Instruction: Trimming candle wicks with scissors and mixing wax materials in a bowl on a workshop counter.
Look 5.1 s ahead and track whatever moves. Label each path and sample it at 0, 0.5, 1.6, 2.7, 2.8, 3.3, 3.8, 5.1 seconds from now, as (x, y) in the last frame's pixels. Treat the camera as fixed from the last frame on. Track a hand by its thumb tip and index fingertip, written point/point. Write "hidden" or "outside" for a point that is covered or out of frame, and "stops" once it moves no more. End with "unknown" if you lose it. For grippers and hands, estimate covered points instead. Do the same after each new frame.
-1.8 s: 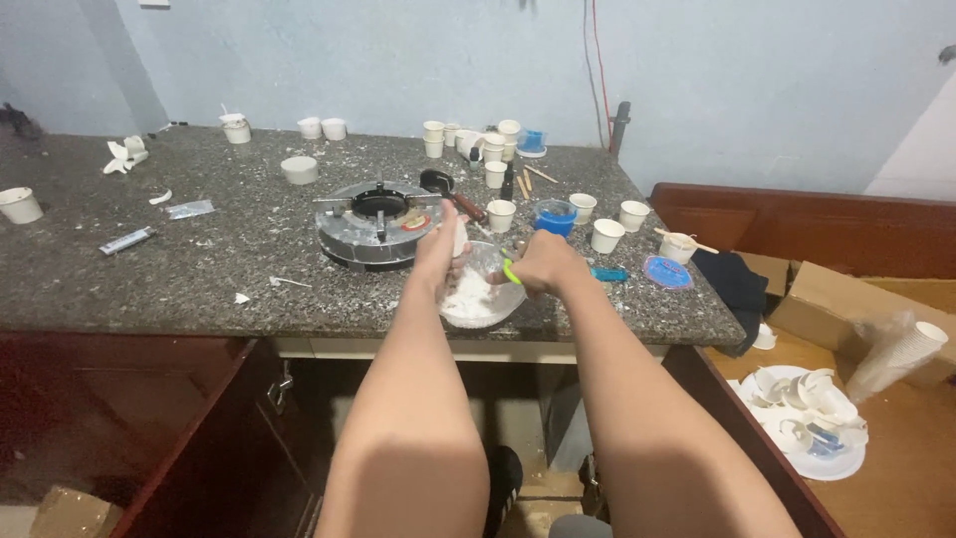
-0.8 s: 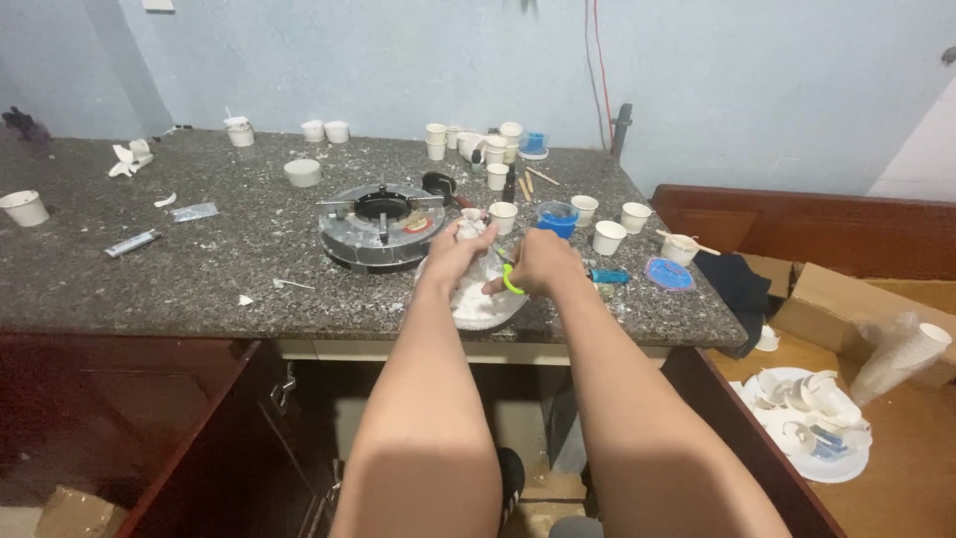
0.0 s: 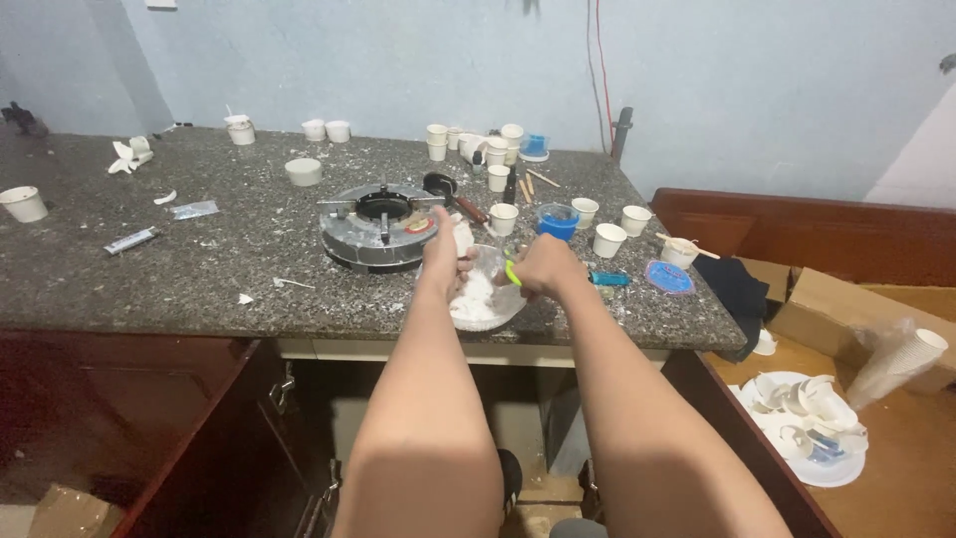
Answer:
left hand: (432, 207)/(463, 231) (434, 208)/(467, 239) (443, 212)/(471, 240) (498, 226)/(485, 230) (496, 225)/(484, 230) (491, 227)/(466, 227) (429, 209)/(471, 225) (493, 223)/(449, 229)
right hand: (502, 280)/(509, 286) (503, 284)/(508, 288) (510, 279)/(514, 282) (498, 283)/(499, 284) (507, 278)/(498, 280) (526, 272)/(523, 270) (504, 278)/(504, 278) (516, 270)/(514, 275)

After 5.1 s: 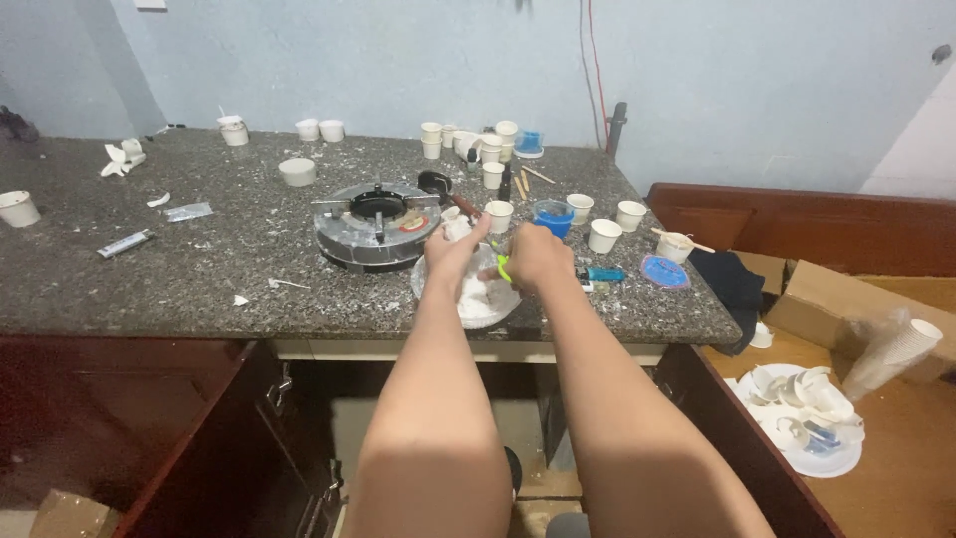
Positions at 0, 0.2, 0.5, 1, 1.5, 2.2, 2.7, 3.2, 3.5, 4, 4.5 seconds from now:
green-handled scissors: (500, 265) (490, 259) (492, 264) (487, 274) (477, 282) (487, 265) (485, 273) (486, 266) (482, 262) (494, 276) (493, 265)
white wax chunk: (456, 224) (454, 220) (466, 223) (456, 221) (439, 240) (472, 231) (454, 223) (448, 229) (463, 231) stops
left hand: (487, 221)/(444, 228) (479, 211)/(446, 226) (501, 227)/(458, 224) (484, 226)/(464, 224) (471, 232)/(433, 240) (470, 198)/(484, 217) (484, 218)/(448, 226) (417, 204)/(449, 231) (454, 208)/(472, 229) (487, 239)/(457, 241) (439, 219)/(467, 250)
right hand: (510, 268)/(508, 273) (495, 271)/(495, 280) (480, 278)/(485, 282) (485, 283)/(484, 285) (492, 281)/(489, 276) (478, 279)/(481, 287) (492, 279)/(491, 282) (457, 287)/(476, 293) (460, 290)/(475, 289) (514, 278)/(511, 273) (484, 282)/(491, 281)

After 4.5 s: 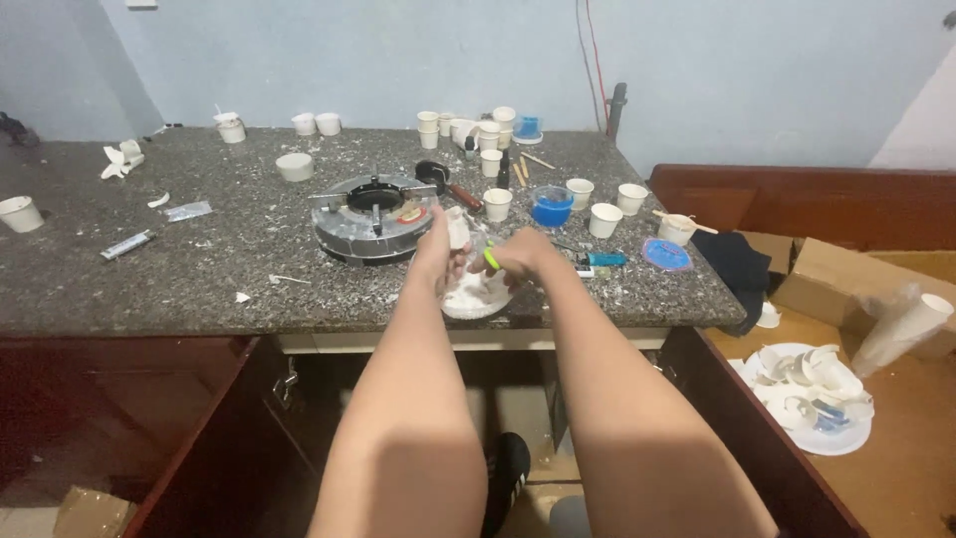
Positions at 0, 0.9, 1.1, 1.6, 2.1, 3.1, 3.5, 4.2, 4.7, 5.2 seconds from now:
green-handled scissors: (488, 256) (488, 254) (490, 249) (491, 244) (499, 234) (496, 254) (488, 245) (489, 241) (492, 259) (487, 253)
white wax chunk: (457, 229) (466, 228) (462, 220) (464, 202) (465, 205) (454, 213) (461, 213) (452, 205) (448, 218) (463, 221)
left hand: (433, 211)/(463, 241) (447, 208)/(470, 228) (427, 203)/(459, 222) (484, 203)/(472, 211) (434, 190)/(471, 215) (481, 213)/(450, 214) (449, 197)/(455, 206) (471, 200)/(469, 202) (472, 215)/(452, 225) (447, 204)/(469, 229)
right hand: (479, 273)/(487, 272) (505, 254)/(507, 256) (488, 264)/(493, 265) (483, 257)/(490, 267) (469, 239)/(480, 259) (515, 254)/(512, 252) (496, 260)/(500, 264) (479, 265)/(491, 265) (507, 252)/(509, 248) (486, 270)/(489, 271)

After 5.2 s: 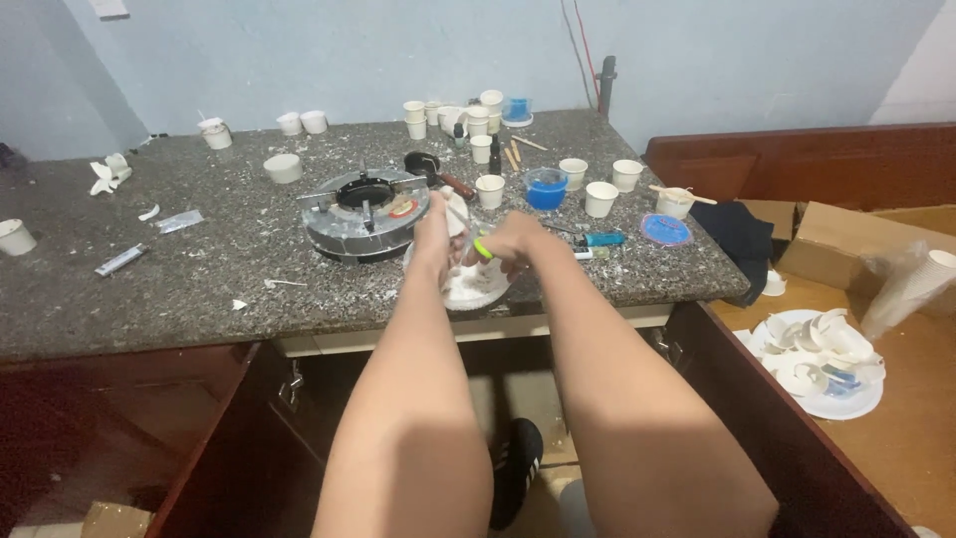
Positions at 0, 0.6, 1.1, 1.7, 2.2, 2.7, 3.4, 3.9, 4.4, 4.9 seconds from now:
green-handled scissors: (478, 244) (479, 239) (478, 247) (480, 238) (475, 239) (490, 244) (552, 245) (537, 238) (497, 253) (508, 258)
white wax chunk: (453, 212) (462, 216) (446, 205) (451, 210) (455, 208) (455, 200) (444, 225) (467, 265) stops
left hand: (434, 195)/(459, 219) (467, 189)/(471, 217) (471, 199)/(447, 212) (439, 194)/(455, 214) (441, 196)/(455, 212) (469, 203)/(449, 200) (445, 211)/(457, 229) (460, 248)/(446, 224) (470, 297)/(467, 298) (431, 239)/(436, 230)
right hand: (477, 260)/(481, 261) (470, 269)/(479, 266) (465, 274)/(487, 262) (483, 238)/(479, 251) (469, 252)/(472, 259) (501, 251)/(498, 250) (559, 224)/(558, 227) (556, 250)/(545, 251) (507, 256)/(501, 227) (525, 246)/(515, 230)

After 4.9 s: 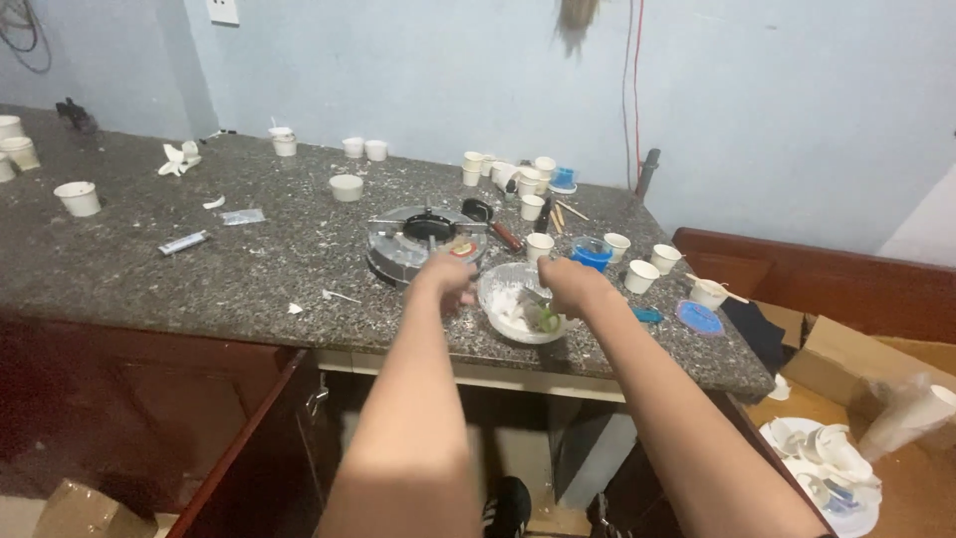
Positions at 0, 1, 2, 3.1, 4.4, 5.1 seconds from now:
left hand: (470, 281)/(473, 274) (486, 128)/(529, 162) (560, 178)/(560, 201) (562, 119)/(555, 107) (431, 224)/(404, 185) (419, 233)/(386, 204)
right hand: (556, 305)/(547, 288) (528, 207)/(518, 168) (559, 161)/(577, 161) (611, 171)/(585, 176) (746, 332)/(747, 305) (732, 313)/(727, 320)

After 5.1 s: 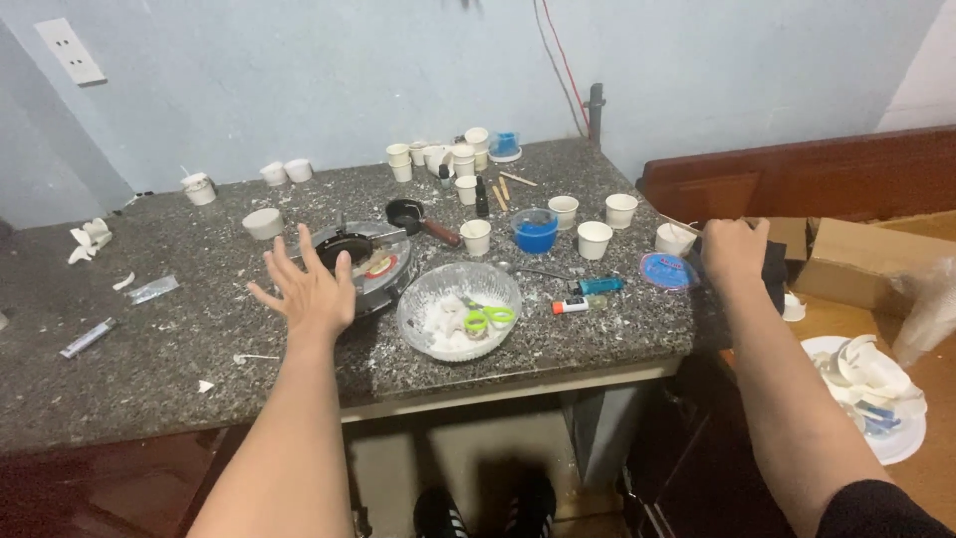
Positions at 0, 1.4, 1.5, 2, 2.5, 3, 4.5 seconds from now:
wooden wick-holder stick: (684, 226) (550, 280) stops
paper cup candle with wick: (674, 241) (674, 241) (674, 241) (669, 194) (469, 232) (455, 248) (287, 276)
left hand: (342, 252)/(300, 230) (343, 273)/(310, 254) (344, 272)/(314, 253) (319, 268)/(288, 250) (452, 218)/(453, 220) (441, 241)/(439, 240) (254, 281)/(265, 290)
right hand: (715, 240)/(712, 249) (670, 247)/(702, 230) (667, 247)/(701, 222) (651, 220)/(684, 178) (473, 262)/(472, 202) (577, 287)/(569, 272) (599, 247)/(589, 237)

